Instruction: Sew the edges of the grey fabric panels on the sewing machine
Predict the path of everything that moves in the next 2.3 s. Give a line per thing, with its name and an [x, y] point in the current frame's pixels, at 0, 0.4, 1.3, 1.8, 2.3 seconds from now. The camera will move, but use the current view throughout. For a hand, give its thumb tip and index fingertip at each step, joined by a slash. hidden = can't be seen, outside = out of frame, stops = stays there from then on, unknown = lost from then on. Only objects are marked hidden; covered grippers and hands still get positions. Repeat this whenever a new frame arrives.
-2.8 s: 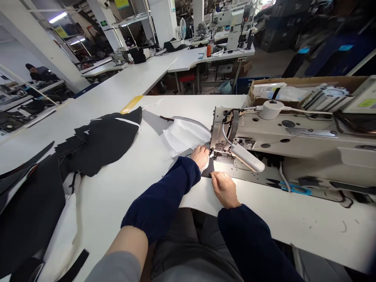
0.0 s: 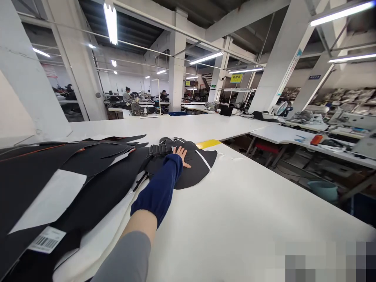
stack of dark curved fabric panels: [193, 168] [196, 177] [193, 204] [203, 205] [191, 195]
white fabric tie strip: [203, 160] [209, 165] [209, 191] [232, 188] [255, 195]
left hand: [191, 167]/[187, 151] [198, 177]/[192, 163] [184, 211]/[190, 191] [184, 214]/[194, 191] [182, 198]/[188, 182]

